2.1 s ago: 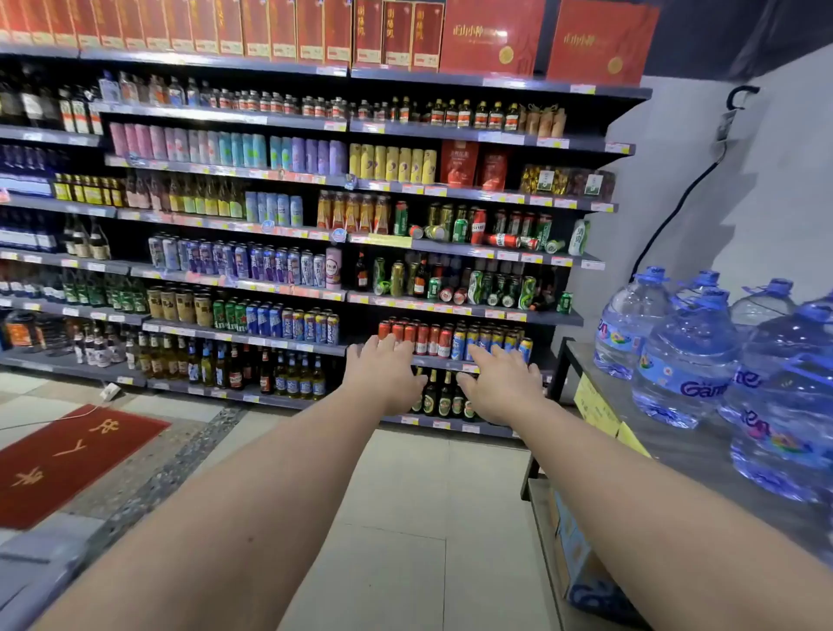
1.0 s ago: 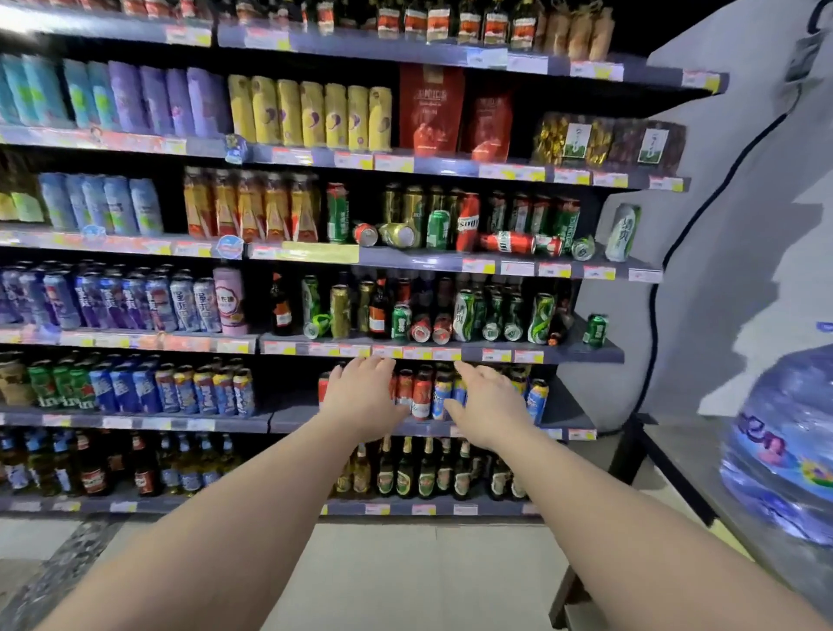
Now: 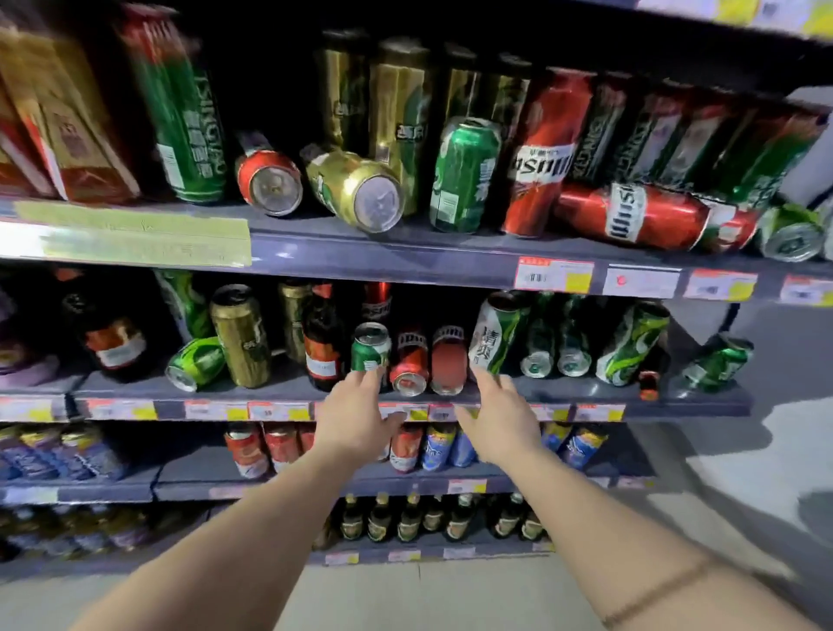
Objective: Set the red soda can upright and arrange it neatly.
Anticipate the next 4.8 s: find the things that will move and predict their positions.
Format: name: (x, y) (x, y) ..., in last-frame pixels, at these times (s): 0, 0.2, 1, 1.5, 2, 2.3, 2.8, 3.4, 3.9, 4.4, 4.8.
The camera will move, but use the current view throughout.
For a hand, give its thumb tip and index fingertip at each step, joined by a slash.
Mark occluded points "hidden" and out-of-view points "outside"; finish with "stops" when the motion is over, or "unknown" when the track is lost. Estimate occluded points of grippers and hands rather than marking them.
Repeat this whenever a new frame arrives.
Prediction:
red Wusu can: (410, 364) (410, 364) (413, 362) (411, 341) (413, 332) (409, 317) (423, 323) (423, 323) (415, 317) stops
red Wusu can: (448, 360) (448, 360) (448, 354) (449, 355) (456, 336) (450, 331) (454, 328) stops
left hand: (403, 407)/(377, 362) (418, 395)/(394, 357) (423, 385)/(387, 362) (433, 334)/(402, 329) (435, 305)/(402, 307) (428, 331)/(410, 329) (379, 357)/(376, 351) (360, 369)/(357, 368) (352, 380)/(344, 373) (380, 387)/(387, 365) (374, 385)/(379, 363)
right hand: (459, 402)/(478, 362) (457, 394)/(461, 351) (451, 399)/(442, 360) (448, 392)/(442, 355) (447, 327)/(472, 298) (449, 331)/(464, 292) (458, 350)/(467, 318) (436, 383)/(440, 350) (408, 361)/(411, 318) (401, 355)/(391, 306) (388, 350)/(402, 316)

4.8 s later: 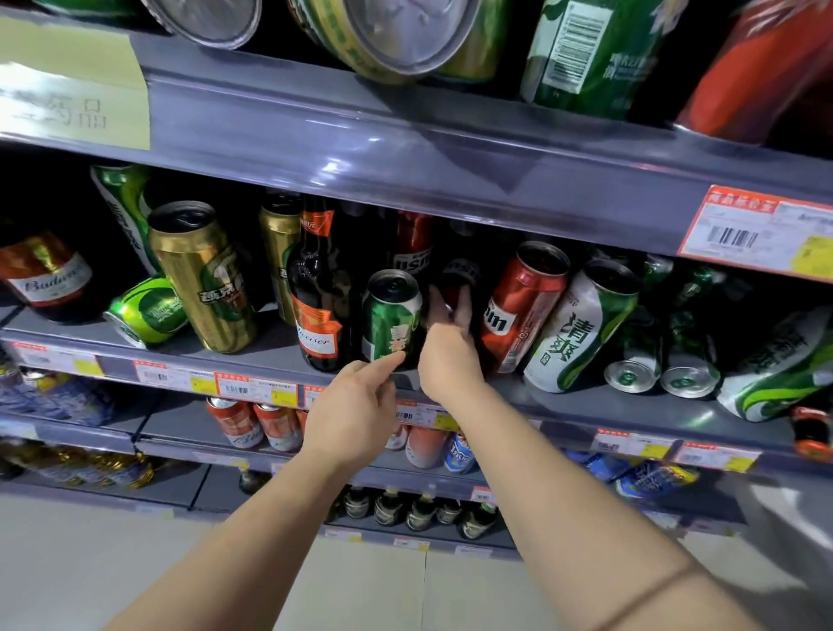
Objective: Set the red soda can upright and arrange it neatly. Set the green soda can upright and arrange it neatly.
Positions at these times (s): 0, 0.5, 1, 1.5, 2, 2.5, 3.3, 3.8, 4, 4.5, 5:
red Wusu can: (457, 281) (444, 333) (445, 341) (448, 322) (466, 324) (452, 337) stops
tall green and white can: (147, 311) (147, 311) (147, 311) (147, 311) (147, 311) (167, 306) (150, 269) stops
green and red Tsingtao can: (206, 16) (206, 16) (206, 16) (206, 16) (206, 16) (206, 16) (206, 16) (206, 16) (206, 16) outside outside
tall gold can: (388, 29) (388, 29) (388, 29) (388, 29) (388, 29) (388, 29) (388, 29) (388, 29) (388, 29) outside outside
left hand: (389, 375)/(400, 344) (425, 357)/(410, 358) (436, 330)/(426, 377) (446, 386)/(447, 336) (390, 372)/(374, 350) (181, 326)/(126, 295) (136, 269)/(95, 243) (1, 105)/outside outside outside outside
right hand: (415, 325)/(442, 279) (446, 356)/(474, 330) (451, 336)/(451, 355) (429, 384)/(458, 356) (426, 364)/(470, 376) (266, 415)/(278, 394) (174, 313)/(181, 292) unknown

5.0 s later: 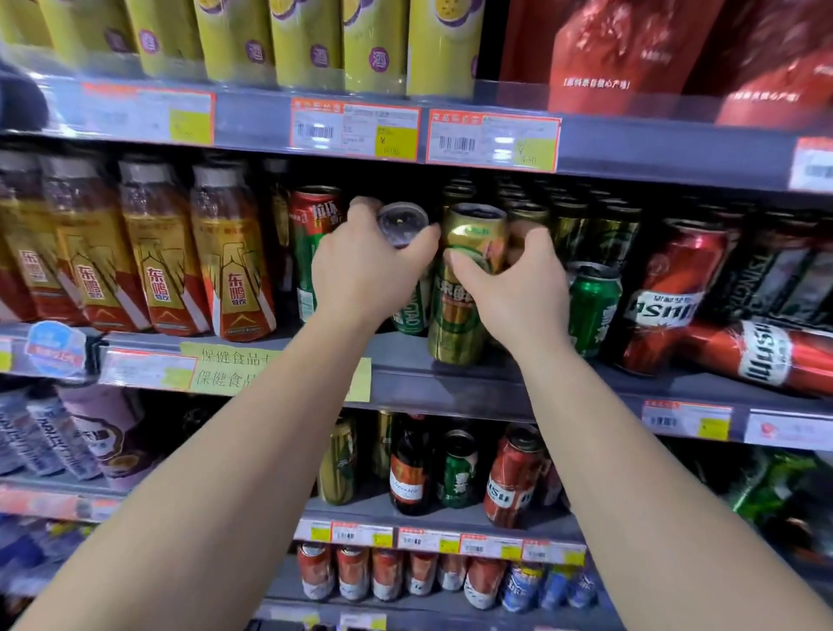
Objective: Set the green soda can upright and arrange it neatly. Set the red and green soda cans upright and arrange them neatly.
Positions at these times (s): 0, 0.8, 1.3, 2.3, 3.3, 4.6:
green and red Tsingtao can: (406, 267) (409, 269) (417, 298) (417, 298) hidden hidden
red Wusu can: (758, 354) (758, 354) (762, 354) (731, 308) (743, 299) (798, 302)
green and red Tsingtao can: hidden outside outside (817, 356) (831, 313) (791, 377)
left hand: (434, 220)/(381, 206) (451, 291)/(416, 278) (700, 377)/(668, 314) (819, 309)/(730, 286) (799, 336)/(709, 276) outside
right hand: (448, 248)/(499, 235) (456, 324)/(501, 296) (764, 367)/(817, 337) outside outside outside

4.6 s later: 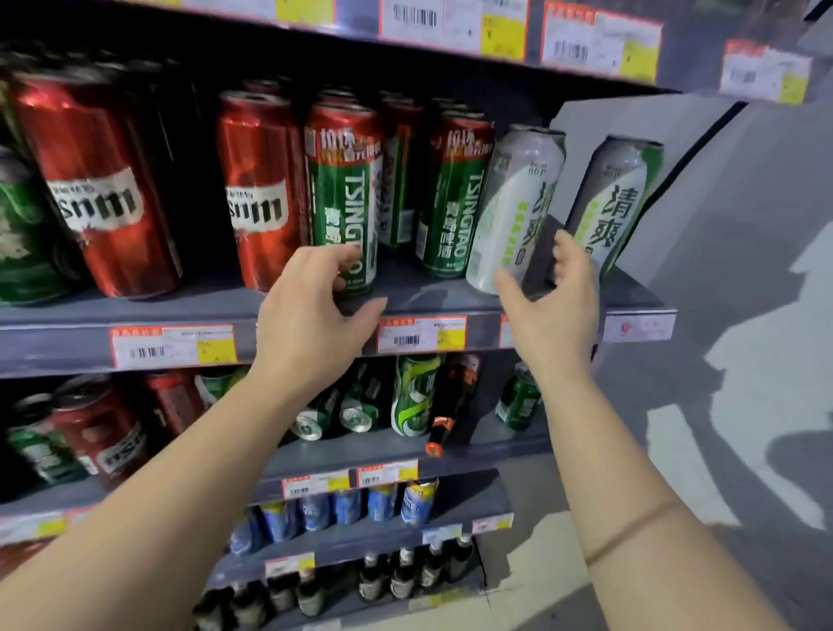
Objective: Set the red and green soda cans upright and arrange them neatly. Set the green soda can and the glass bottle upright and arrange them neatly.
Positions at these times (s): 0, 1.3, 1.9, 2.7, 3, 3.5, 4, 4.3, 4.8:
dark glass beer bottle: (452, 401) (469, 386) (458, 391) (465, 382) stops
small green can: (315, 411) (316, 404) (319, 403) (354, 424) (391, 427) (363, 409) stops
small green can: (361, 401) (361, 401) (361, 401) (361, 401) (337, 400) (315, 407) (314, 408) (317, 406) (314, 412)
left hand: (378, 293)/(356, 247) (333, 426)/(288, 414) (338, 424)/(297, 412) (359, 418)/(334, 391) (357, 409)/(305, 386) (331, 414)/(291, 395) (336, 424)/(298, 424) (330, 427)/(294, 416) (357, 445)/(339, 437)
right hand: (502, 269)/(553, 235) (485, 352)/(500, 351) (451, 367)/(476, 355) (334, 445)/(354, 420) (359, 444)/(394, 418) (340, 430)/(372, 426) (354, 448)/(356, 438) (357, 465)/(353, 436) (402, 421)/(415, 395)

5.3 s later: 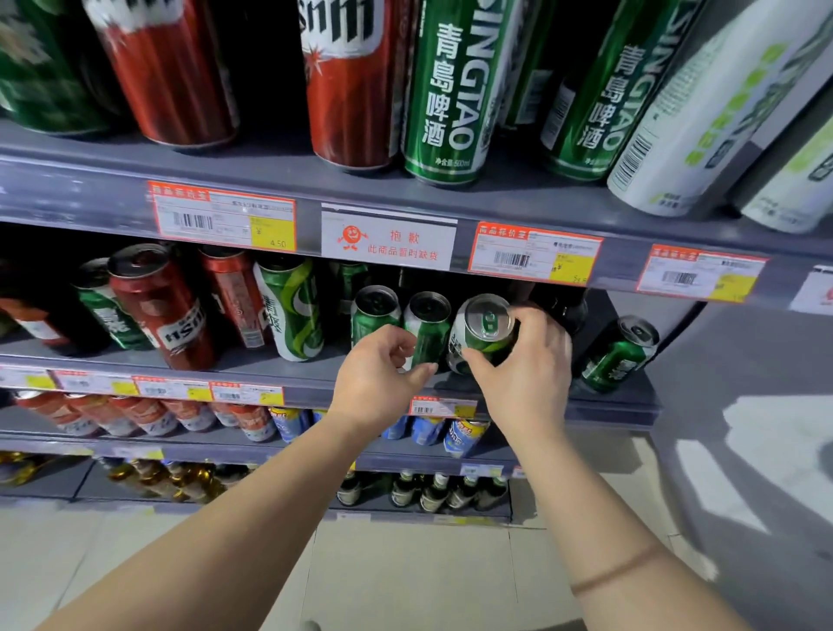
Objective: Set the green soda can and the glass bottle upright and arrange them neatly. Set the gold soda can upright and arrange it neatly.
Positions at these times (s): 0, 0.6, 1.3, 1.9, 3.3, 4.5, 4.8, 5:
tall green and white can: (480, 333) (472, 366) outside outside outside stops
tall gold can: hidden hidden (18, 252) (18, 252) (18, 252) (20, 252) outside outside
left hand: (432, 362)/(413, 344) (466, 425)/(445, 340) outside outside outside (37, 297)/(52, 252) outside outside
right hand: (467, 348)/(507, 320) (454, 391)/(485, 325) outside outside outside outside outside outside

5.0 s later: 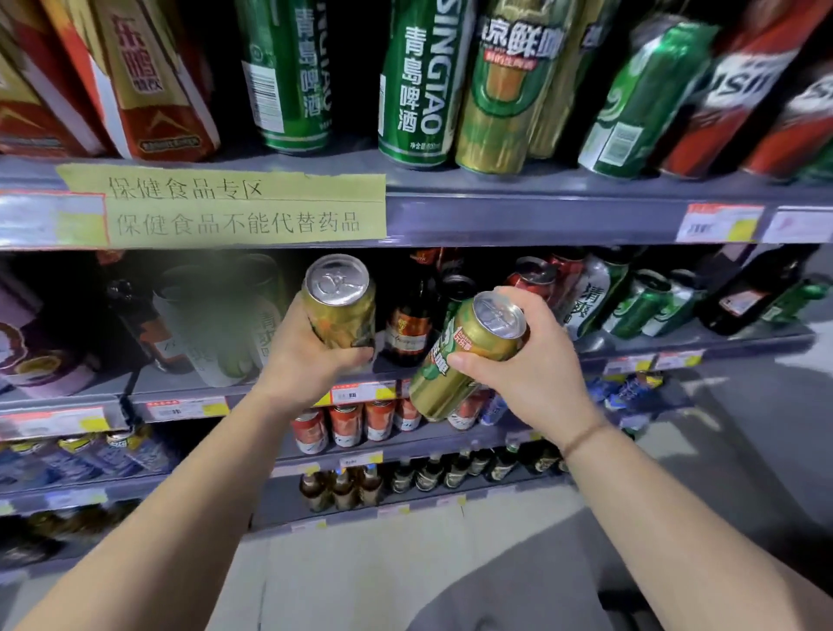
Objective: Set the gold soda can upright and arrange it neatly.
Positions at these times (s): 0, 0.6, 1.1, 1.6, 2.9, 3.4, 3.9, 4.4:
tall gold can: (467, 355) (730, 264) outside outside outside outside (697, 60) (680, 75)
tall gold can: (340, 310) (562, 278) (704, 20) (672, 9) outside stops
small green Snow can: (644, 99) (644, 99) (644, 99) (644, 99) (673, 82) (712, 111) (693, 163) (669, 188)
red Wusu can: (739, 91) (739, 91) (739, 91) (739, 91) (739, 91) (739, 91) (739, 91) (782, 62)
left hand: (372, 355)/(346, 310) (593, 329)/(529, 273) (696, 88)/(644, 3) (667, 70)/outside (684, 139)/(689, 65) (769, 141)/(743, 37) (770, 160)/(768, 50) (761, 187)/(691, 87)
right hand: (449, 361)/(487, 293) (741, 267)/(768, 163) outside outside outside outside outside (746, 51)/(813, 12)

